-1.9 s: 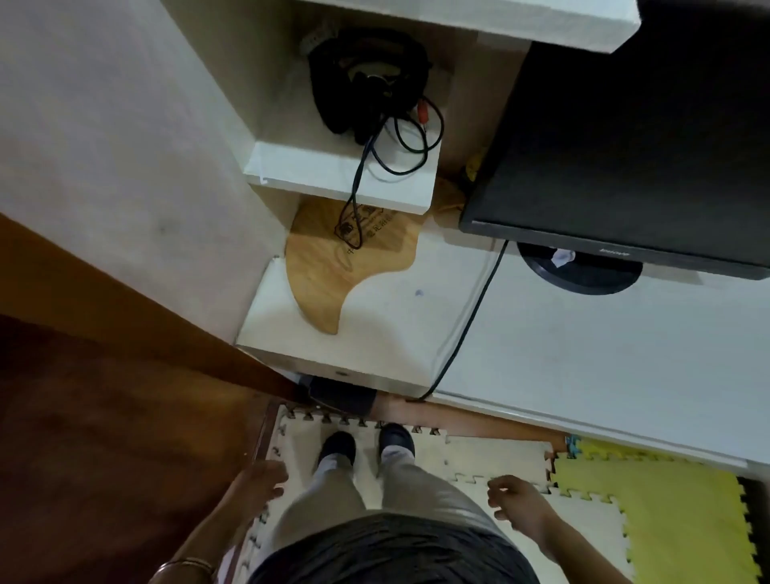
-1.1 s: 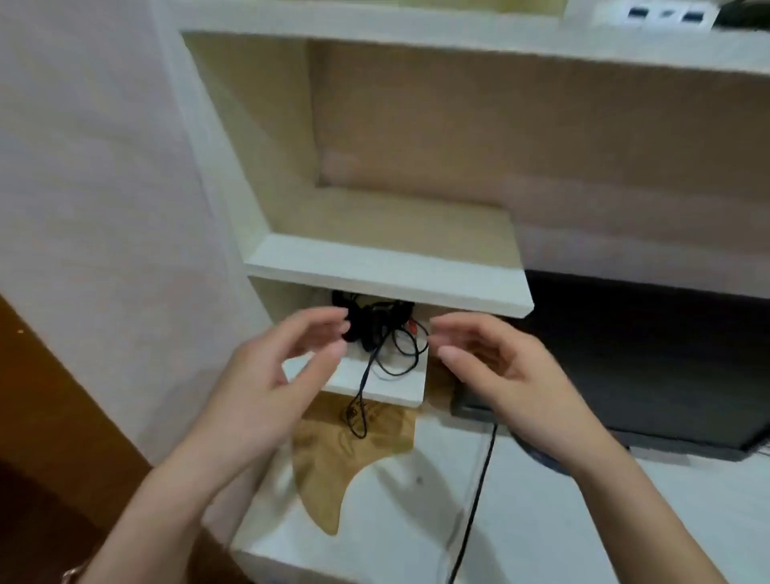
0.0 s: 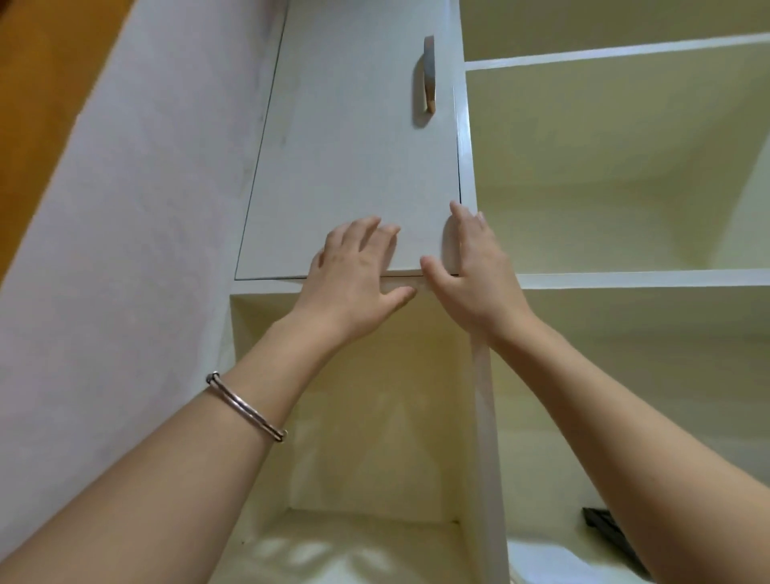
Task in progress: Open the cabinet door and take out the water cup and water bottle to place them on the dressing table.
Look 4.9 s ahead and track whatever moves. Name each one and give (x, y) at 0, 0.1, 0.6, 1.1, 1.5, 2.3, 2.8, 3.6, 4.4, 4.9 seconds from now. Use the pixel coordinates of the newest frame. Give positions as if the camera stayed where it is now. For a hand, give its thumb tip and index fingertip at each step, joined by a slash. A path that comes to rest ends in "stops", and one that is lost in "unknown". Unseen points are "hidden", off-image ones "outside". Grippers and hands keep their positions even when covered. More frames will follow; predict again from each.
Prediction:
white cabinet door with metal handle: (357, 132) (357, 129) (354, 112) (328, 47) (225, 30) (201, 75) hidden hidden hidden hidden
left hand: (413, 282)/(395, 215) (414, 276)/(392, 212) (392, 251)/(424, 199) (357, 194)/(389, 136) (155, 123)/(96, 15) outside outside unknown
right hand: (424, 250)/(454, 194) (426, 237)/(450, 188) (461, 159)/(479, 118) (368, 159)/(358, 128) (192, 170)/(203, 134) (170, 232)/(179, 208) outside unknown

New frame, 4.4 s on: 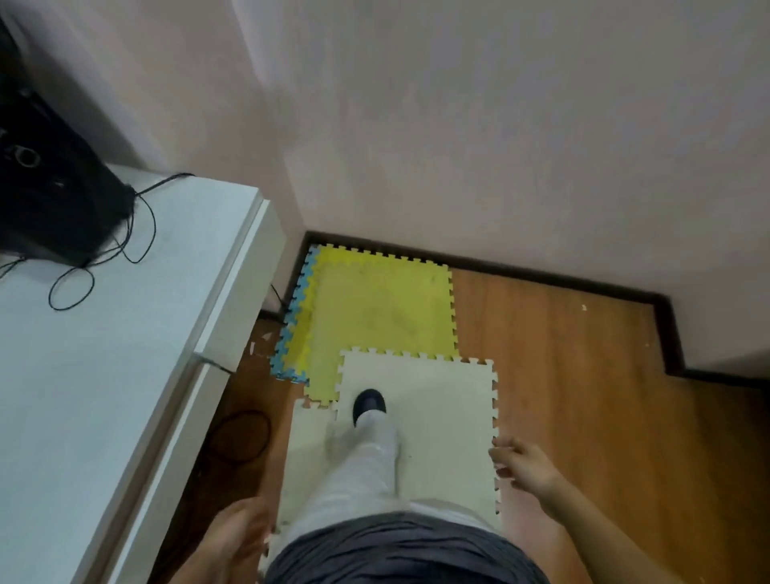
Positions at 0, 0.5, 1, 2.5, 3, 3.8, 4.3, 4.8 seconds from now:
left hand: (266, 509)/(272, 512) (308, 290)/(314, 293) (326, 278)/(331, 282) unknown
right hand: (491, 453)/(490, 448) (473, 297)/(474, 299) (446, 166)/(444, 173) unknown

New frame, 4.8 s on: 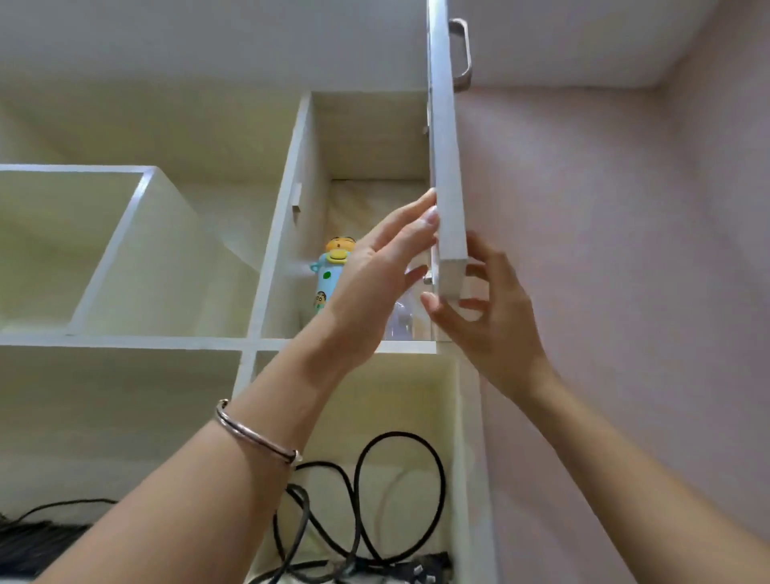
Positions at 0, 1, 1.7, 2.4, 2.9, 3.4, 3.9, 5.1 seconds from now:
white cabinet door with metal handle: (445, 144) (476, 179) (470, 221) (470, 221) (470, 221) hidden hidden hidden
blue cartoon character water cup: (333, 275) (333, 275) (333, 275) (337, 304) (310, 238) hidden hidden hidden
clear plastic water bottle: (399, 319) (399, 319) (399, 319) (386, 289) (381, 270) outside hidden hidden
left hand: (438, 218)/(454, 192) (407, 290)/(419, 296) (305, 313)/(295, 287) (362, 324)/(335, 308) (328, 259)/(275, 223) unknown
right hand: (419, 295)/(450, 228) (462, 290)/(485, 268) (362, 309)/(374, 282) (372, 307)/(412, 264) (352, 256)/(394, 227) outside/(30, 362) unknown

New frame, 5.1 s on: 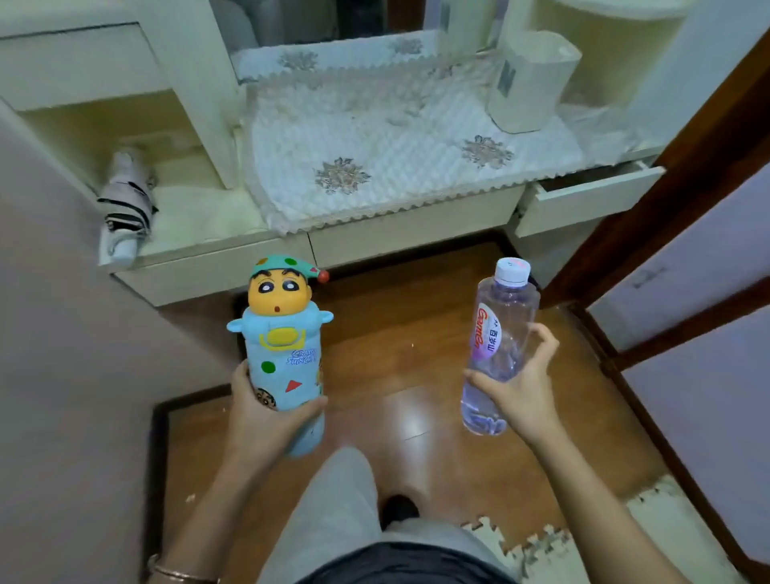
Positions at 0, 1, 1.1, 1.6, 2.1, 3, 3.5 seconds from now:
blue cartoon character water cup: (285, 355) (275, 133) (271, 118) (271, 85) (280, 111) (284, 121) (281, 115)
clear plastic water bottle: (498, 349) (404, 123) (394, 100) (337, 89) (340, 103) stops
left hand: (326, 403)/(271, 359) (312, 149)/(268, 150) (312, 140)/(265, 129) (305, 117)/(265, 86) (311, 145)/(275, 121) (303, 154)/(282, 137) (297, 180)/(303, 171)
right hand: (469, 375)/(515, 324) (386, 145)/(408, 105) (375, 122)/(395, 85) (319, 106)/(335, 80) (323, 121)/(336, 96) (330, 130)/(337, 102) (391, 171)/(397, 164)

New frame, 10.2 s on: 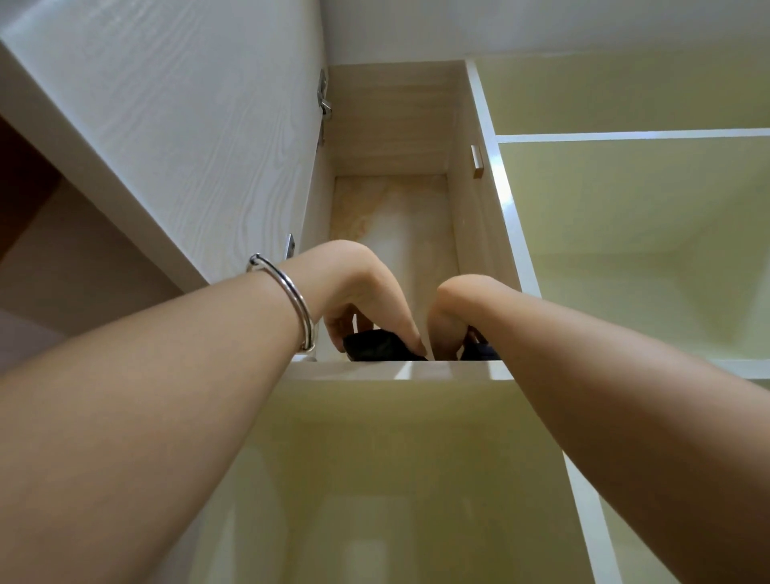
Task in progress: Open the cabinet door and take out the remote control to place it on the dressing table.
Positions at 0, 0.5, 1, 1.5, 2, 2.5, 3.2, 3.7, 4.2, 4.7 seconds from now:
wide black remote with blue button: (380, 347) (377, 341) (390, 250) outside hidden hidden hidden hidden hidden hidden
slim black remote with colored buttons: (478, 349) (467, 282) (523, 230) outside hidden hidden hidden hidden hidden hidden
left hand: (425, 355)/(391, 359) (426, 363)/(402, 365) (435, 248)/(396, 260) outside unknown
right hand: (456, 352)/(478, 358) (442, 296)/(456, 286) (500, 222)/(502, 226) outside/(756, 404) unknown

